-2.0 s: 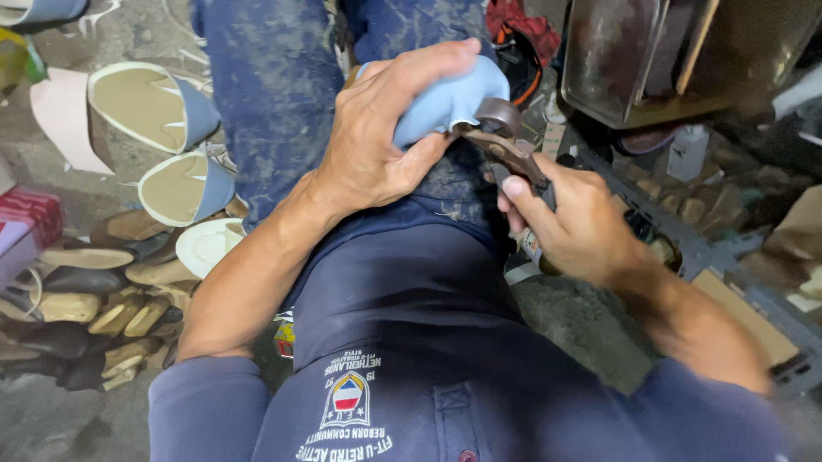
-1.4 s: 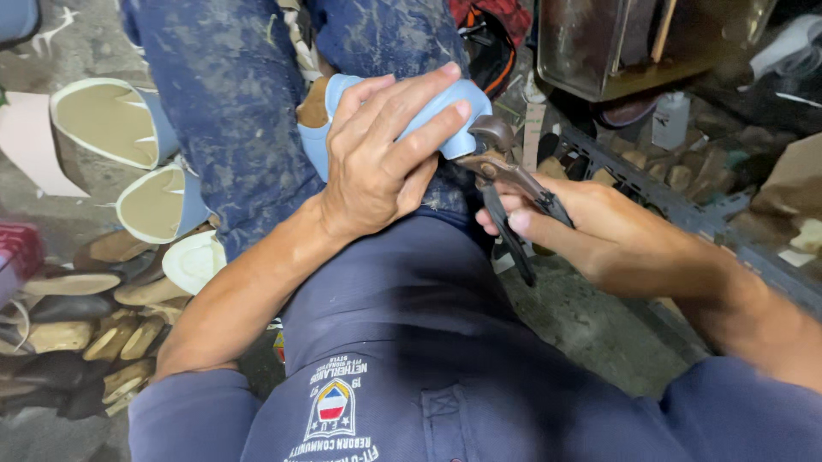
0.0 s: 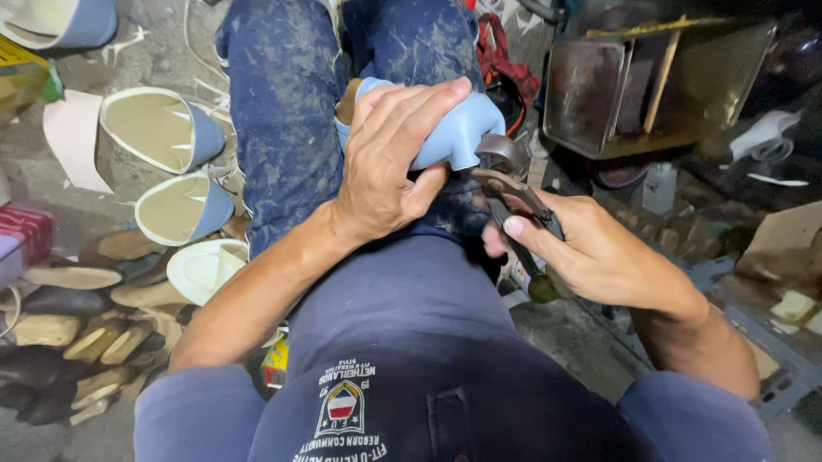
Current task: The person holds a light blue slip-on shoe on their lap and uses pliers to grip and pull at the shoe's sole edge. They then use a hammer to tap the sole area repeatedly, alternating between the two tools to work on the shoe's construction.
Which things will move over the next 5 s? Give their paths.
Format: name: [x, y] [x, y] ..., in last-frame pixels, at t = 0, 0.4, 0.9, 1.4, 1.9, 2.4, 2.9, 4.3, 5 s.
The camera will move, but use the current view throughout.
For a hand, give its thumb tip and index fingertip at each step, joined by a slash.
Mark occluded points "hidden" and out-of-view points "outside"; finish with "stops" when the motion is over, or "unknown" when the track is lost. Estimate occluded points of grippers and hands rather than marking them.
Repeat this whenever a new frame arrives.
light blue slip-on shoe: [430, 126] [418, 91] [409, 74] [419, 119] [424, 102] [430, 88] [431, 79] [444, 98] [447, 103]
metal lasting pliers: [511, 193] [492, 154] [483, 145] [483, 185] [472, 185] [465, 144] [456, 142] [453, 215] [453, 215]
left hand: [435, 156]/[459, 93] [434, 120]/[438, 37] [418, 116]/[430, 19] [441, 176]/[446, 82] [422, 104]/[426, 57] [423, 85]/[433, 38] [425, 79]/[436, 35] [466, 106]/[442, 22] [468, 106]/[435, 14]
right hand: [508, 219]/[484, 219] [484, 175]/[476, 157] [479, 156]/[472, 135] [489, 192]/[484, 179] [480, 211]/[471, 186] [489, 168]/[469, 131] [474, 160]/[462, 143] outside [552, 60]/[538, 30]

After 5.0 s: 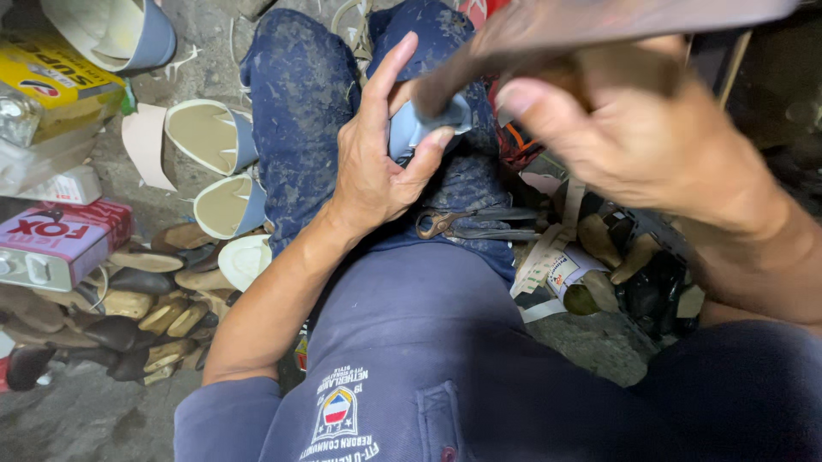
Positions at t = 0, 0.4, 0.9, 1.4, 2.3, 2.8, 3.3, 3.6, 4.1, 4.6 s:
light blue slip-on shoe: [421, 131] [402, 119] [379, 132] [379, 127] [358, 139] [370, 138] [375, 134] [371, 132] [361, 129] [388, 149]
cobbler's hammer: [565, 45] [595, 39] [484, 139] [451, 128] [542, 124] [500, 153] [546, 123] [542, 154] [490, 123] [601, 116]
left hand: [446, 133]/[402, 47] [411, 117]/[353, 31] [384, 92]/[323, 29] [379, 90]/[319, 25] [429, 135]/[385, 57] [441, 134]/[392, 61] [442, 141]/[420, 99] [439, 131]/[424, 93] [437, 131]/[422, 95] [438, 164]/[395, 106]
right hand: [501, 100]/[495, 65] [583, 99]/[547, 68] [444, 161]/[451, 157] [412, 143]/[430, 96] [513, 141]/[513, 130] [475, 150]/[478, 129] [527, 142]/[536, 98] [514, 163]/[538, 131] [464, 122]/[461, 83] [551, 143]/[545, 170]

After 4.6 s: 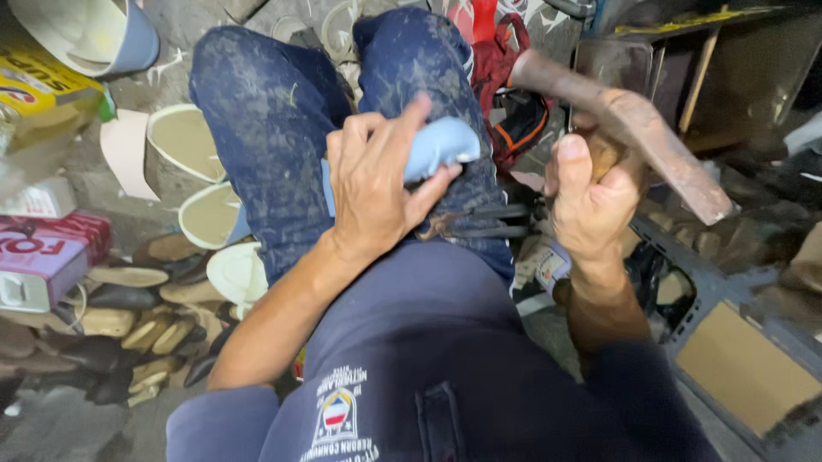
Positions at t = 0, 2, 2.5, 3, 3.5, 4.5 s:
light blue slip-on shoe: [414, 157] [354, 143] [364, 130] [363, 131] [388, 145] [450, 154]
metal lasting pliers: [475, 223] [475, 223] [475, 223] [475, 223] [531, 231] [533, 164]
left hand: [461, 169]/[422, 115] [332, 177]/[324, 131] [315, 115]/[375, 78] [310, 112]/[374, 78] [337, 200]/[399, 187] [461, 184]/[478, 111]

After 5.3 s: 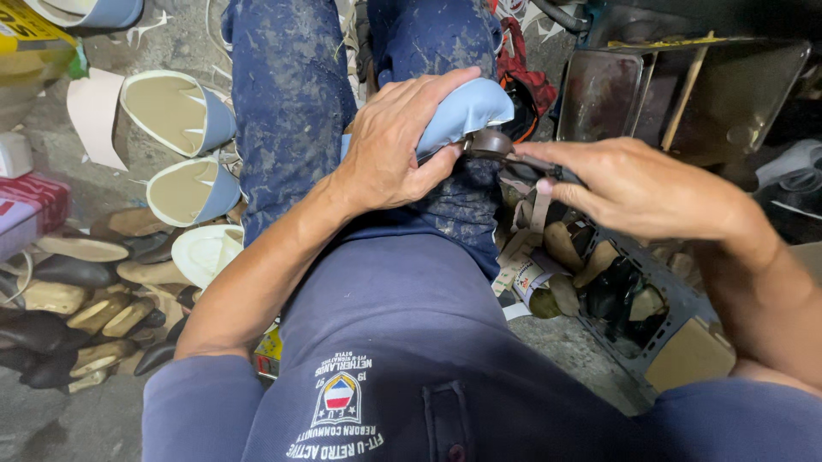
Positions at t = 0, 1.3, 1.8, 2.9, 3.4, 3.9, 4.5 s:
light blue slip-on shoe: [439, 122] [422, 122] [406, 119] [403, 128] [412, 125] [407, 127] [425, 118]
metal lasting pliers: [516, 155] [526, 148] [525, 150] [508, 161] [500, 154] [496, 179] [485, 157]
left hand: [450, 153]/[472, 74] [449, 140]/[464, 93] [442, 123]/[452, 72] [446, 123]/[455, 85] [440, 121]/[449, 85] [439, 126]/[455, 90] [430, 116]/[445, 80]
right hand: [543, 194]/[515, 150] [584, 166]/[556, 127] [606, 158]/[561, 118] [563, 181]/[537, 150] [535, 185]/[500, 138] [517, 199]/[509, 168] [494, 186]/[484, 146]

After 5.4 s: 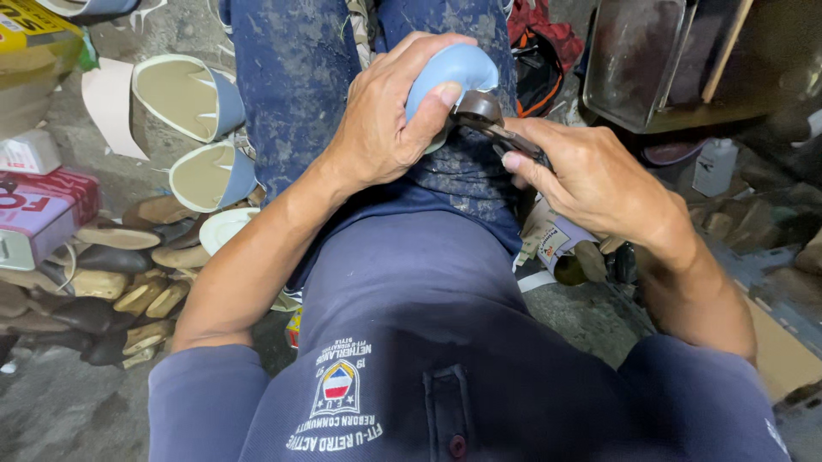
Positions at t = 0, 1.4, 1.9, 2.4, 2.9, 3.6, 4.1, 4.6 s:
light blue slip-on shoe: [444, 92] [404, 101] [411, 109] [417, 102] [435, 104] [413, 66] [409, 68] [406, 66]
metal lasting pliers: [506, 133] [469, 205] stops
cobbler's hammer: hidden outside [597, 45] [602, 18] [613, 18] [542, 35] [470, 64] [469, 43]
left hand: [451, 86]/[468, 47] [481, 87]/outside [489, 95]/outside [490, 94]/outside [484, 97]/outside [426, 21]/outside [427, 21]/outside [418, 15]/outside
right hand: [510, 162]/[501, 124] outside/[633, 7] [563, 73]/[547, 22] [559, 59]/[537, 23] [579, 54]/[600, 97] [504, 74]/[519, 64] [463, 92]/[465, 68] [462, 80]/[459, 80]

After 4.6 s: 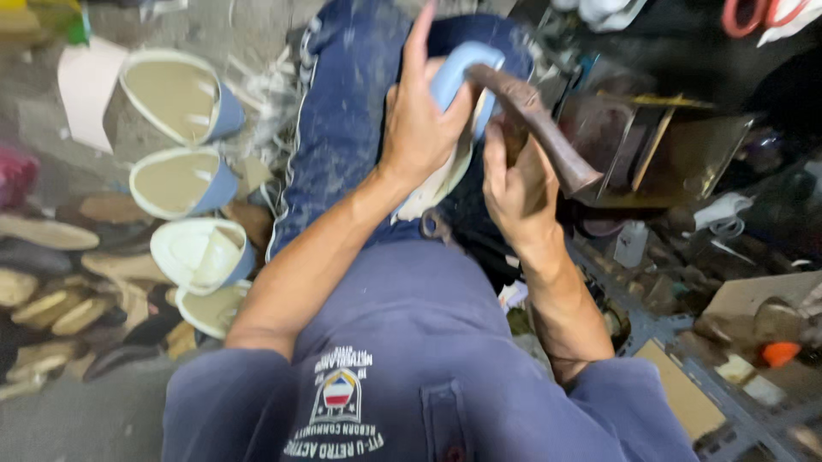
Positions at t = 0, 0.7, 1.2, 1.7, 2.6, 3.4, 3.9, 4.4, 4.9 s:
light blue slip-on shoe: [460, 115] [466, 119] [464, 130] [420, 137] [432, 125] [430, 142] [423, 144] [457, 164] [448, 164]
cobbler's hammer: [524, 109] [538, 135] [636, 116] [592, 156] [571, 185] [591, 169] [544, 175] [605, 177] [623, 194]
left hand: [479, 79]/[426, 3] [489, 80]/[428, 6] [508, 82]/[481, 7] [478, 165]/[474, 79] [478, 168]/[488, 82] [478, 171]/[476, 106] [481, 167]/[481, 94] [538, 186]/[514, 142] [524, 173]/[505, 143]
right hand: [514, 136]/[509, 135] [521, 139]/[524, 129] [587, 129]/[585, 146] [562, 166]/[548, 164] [567, 199]/[567, 172] [556, 176]/[552, 125] [530, 163]/[536, 166] [588, 186]/[576, 188] [590, 197]/[587, 179]

